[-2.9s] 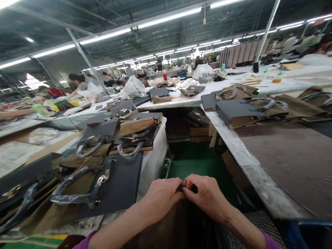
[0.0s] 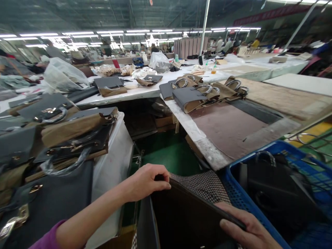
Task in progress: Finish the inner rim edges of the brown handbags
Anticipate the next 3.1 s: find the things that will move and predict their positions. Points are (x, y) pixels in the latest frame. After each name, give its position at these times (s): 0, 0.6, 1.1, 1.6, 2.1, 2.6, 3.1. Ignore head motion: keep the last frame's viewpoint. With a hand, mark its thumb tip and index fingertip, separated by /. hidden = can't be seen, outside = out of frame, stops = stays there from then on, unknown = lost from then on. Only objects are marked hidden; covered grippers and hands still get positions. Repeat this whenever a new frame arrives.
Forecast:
brown and black handbag: (182, 220) (187, 220) (188, 222) (191, 220) (179, 217) (176, 215) (175, 212)
left hand: (170, 187)/(167, 187) (172, 183)/(167, 186) (172, 184)/(168, 187) (174, 186)/(169, 189) (167, 191)/(163, 182) (154, 192)/(155, 192) (155, 188)/(154, 187)

